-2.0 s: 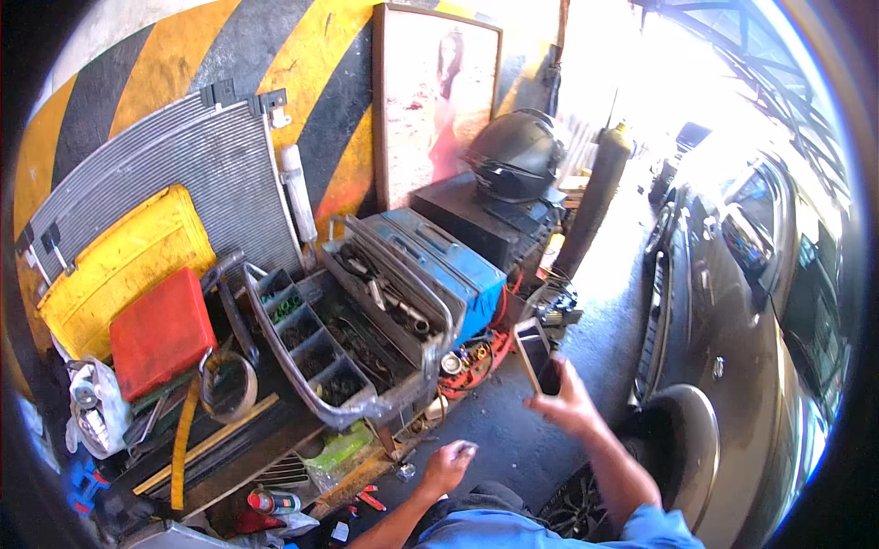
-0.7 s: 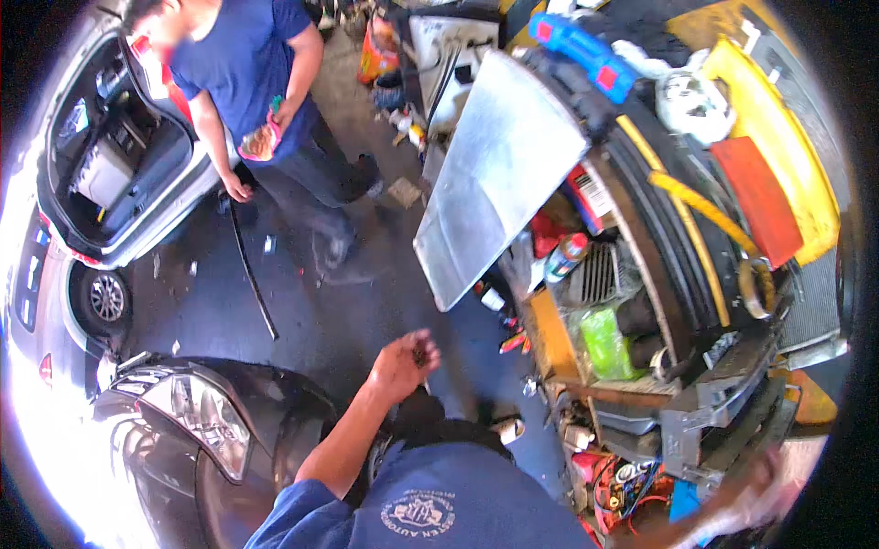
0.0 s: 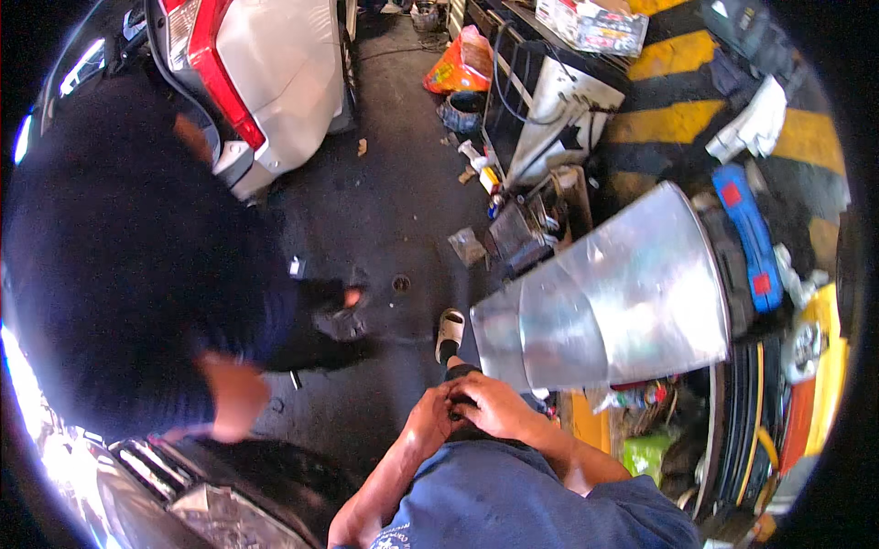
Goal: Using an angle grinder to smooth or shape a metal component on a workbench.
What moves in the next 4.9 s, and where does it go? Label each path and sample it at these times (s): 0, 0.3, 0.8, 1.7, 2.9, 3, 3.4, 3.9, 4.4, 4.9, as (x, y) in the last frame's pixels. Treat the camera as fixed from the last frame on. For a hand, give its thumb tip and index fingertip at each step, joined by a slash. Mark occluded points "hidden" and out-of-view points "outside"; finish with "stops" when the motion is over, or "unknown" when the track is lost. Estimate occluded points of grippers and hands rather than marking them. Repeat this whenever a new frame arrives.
left hand: (443, 390)/(466, 383) (401, 211)/(415, 212) (373, 81)/(378, 82) (375, 18)/(376, 19) outside outside outside outside stops
right hand: (458, 408)/(454, 393) (433, 188)/(428, 189) (415, 64)/(412, 66) outside outside outside outside outside stops

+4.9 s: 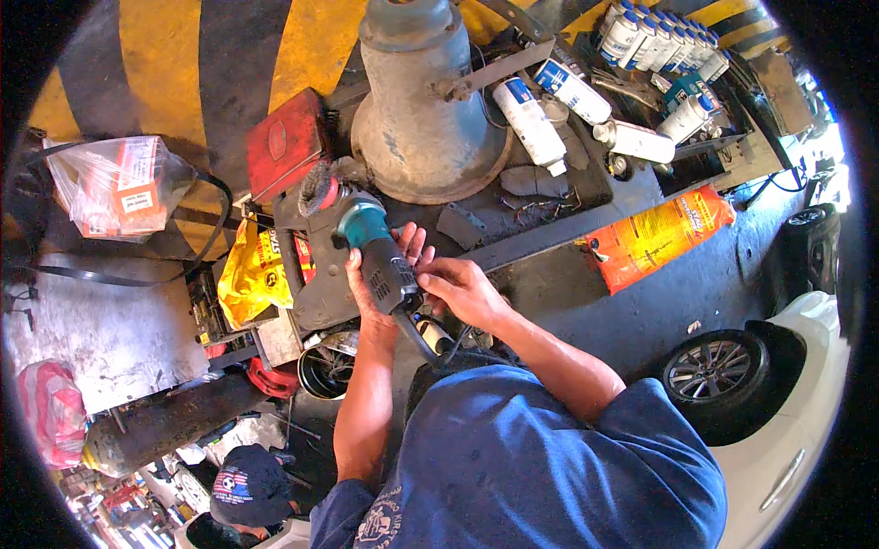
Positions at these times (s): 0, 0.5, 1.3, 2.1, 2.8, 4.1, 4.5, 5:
teal and black angle grinder with wire brush: (372, 239) (374, 238) (355, 279) (379, 267) stops
small metal bolt: hidden hidden hidden hidden (469, 262) (410, 200) stops
left hand: (351, 251)/(397, 234) (368, 247)/(397, 231) (339, 293)/(375, 258) (366, 287)/(399, 259) (373, 281)/(403, 262) (393, 284)/(417, 271) (391, 282)/(416, 278) (391, 282)/(415, 268)
right hand: (424, 289)/(421, 277) (421, 304)/(427, 291) (426, 301)/(420, 279) (431, 319)/(420, 289) (472, 262)/(470, 254) (406, 201)/(403, 189) stops

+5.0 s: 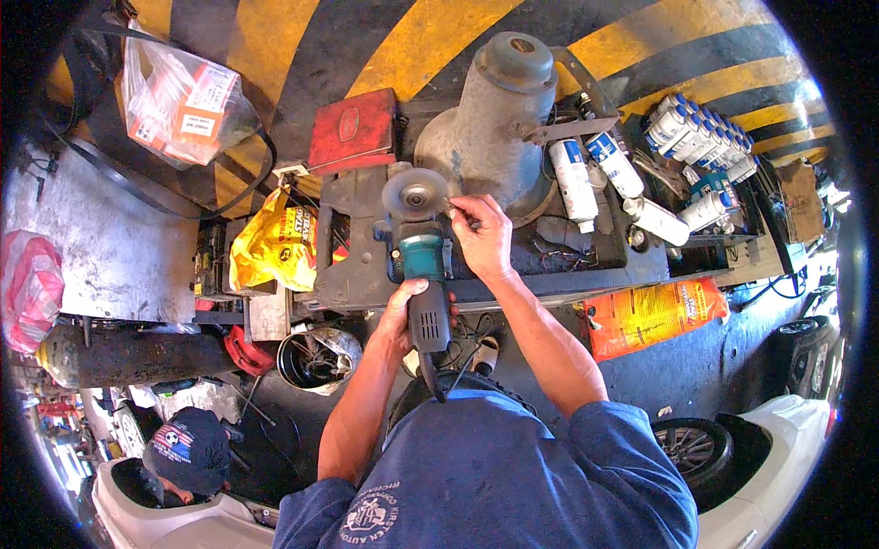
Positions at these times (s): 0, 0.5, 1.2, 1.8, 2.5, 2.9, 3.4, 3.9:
small metal bolt: (463, 215) (461, 214) (464, 203) (452, 200) (462, 200) (455, 196) stops

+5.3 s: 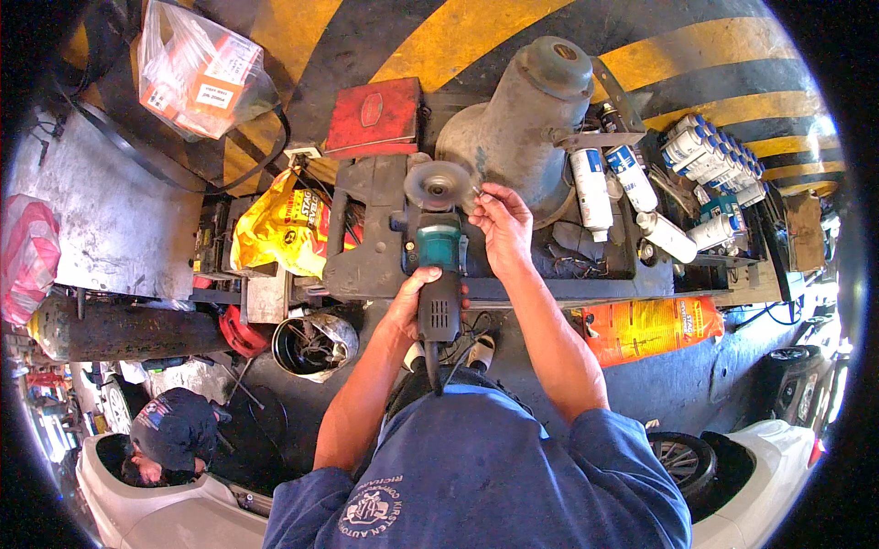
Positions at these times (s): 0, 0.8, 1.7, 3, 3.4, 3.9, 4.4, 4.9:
small metal bolt: (477, 194) (473, 193) (477, 194) (477, 194) (480, 198) (475, 194) (490, 212) (503, 223)
right hand: (487, 199)/(484, 188) (476, 197)/(476, 190) (485, 200)/(484, 193) (478, 200)/(480, 190) (489, 202)/(490, 196) (481, 195)/(481, 190) (501, 218)/(494, 201) (506, 223)/(498, 220)

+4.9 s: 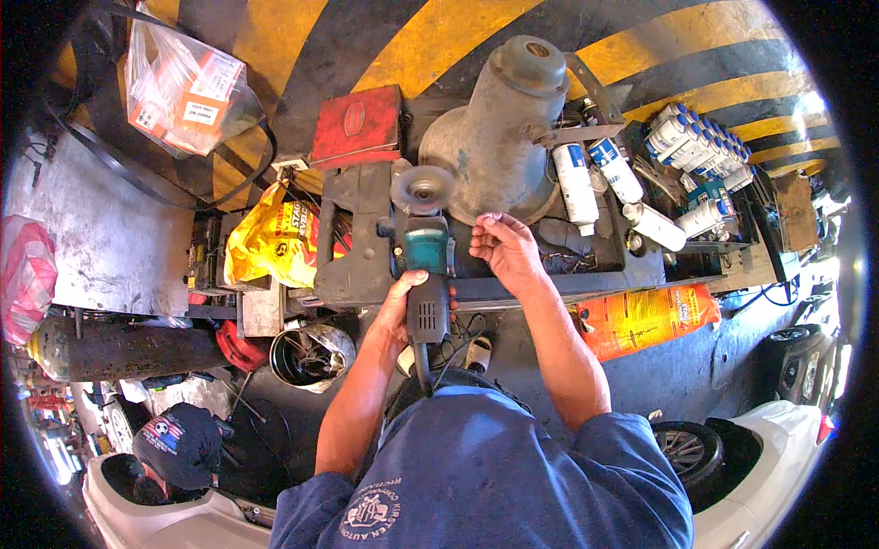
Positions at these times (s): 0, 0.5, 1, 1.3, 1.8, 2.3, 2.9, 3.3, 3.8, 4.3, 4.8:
small metal bolt: (488, 222) (483, 231) (476, 216) (470, 209) (467, 199) (463, 192) (461, 192) (462, 191) (460, 190) (497, 246) hidden
right hand: (491, 223)/(483, 220) (490, 239)/(482, 230) (481, 219)/(473, 215) (478, 214)/(473, 207) (475, 200)/(474, 198) (467, 189)/(466, 205) (469, 187)/(468, 207) (466, 187)/(466, 203) (463, 195)/(472, 199) (505, 247)/(510, 248) (540, 248)/(543, 244)

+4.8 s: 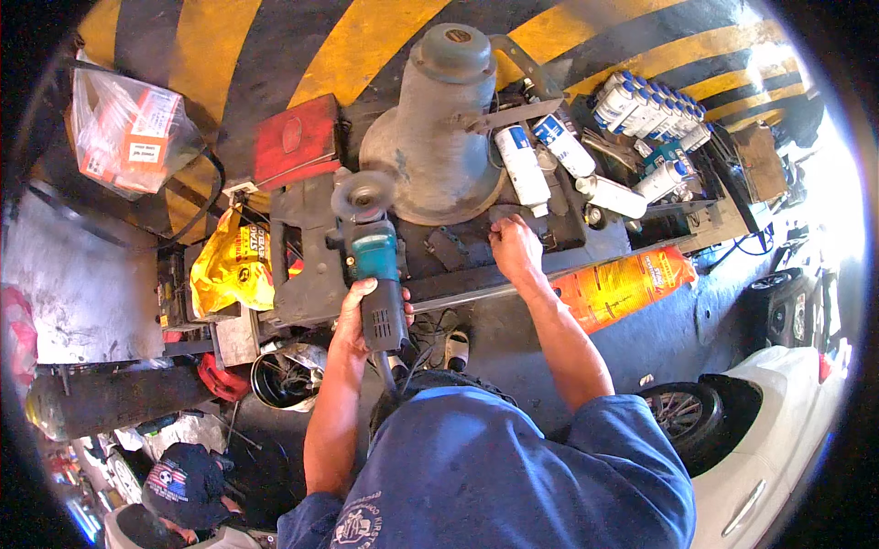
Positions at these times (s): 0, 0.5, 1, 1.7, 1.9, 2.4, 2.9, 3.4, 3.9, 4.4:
small metal bolt: (493, 231) (468, 215) (419, 190) (409, 187) (408, 185) (407, 183) (405, 186) (404, 187) stops
right hand: (494, 236)/(497, 231) (473, 213)/(474, 210) (417, 190)/(414, 185) (413, 183)/(413, 184) (411, 181)/(413, 185) (410, 181)/(414, 199) (407, 191)/(415, 191) (407, 193)/(413, 191) (404, 189)/(412, 196) (403, 190)/(403, 209)

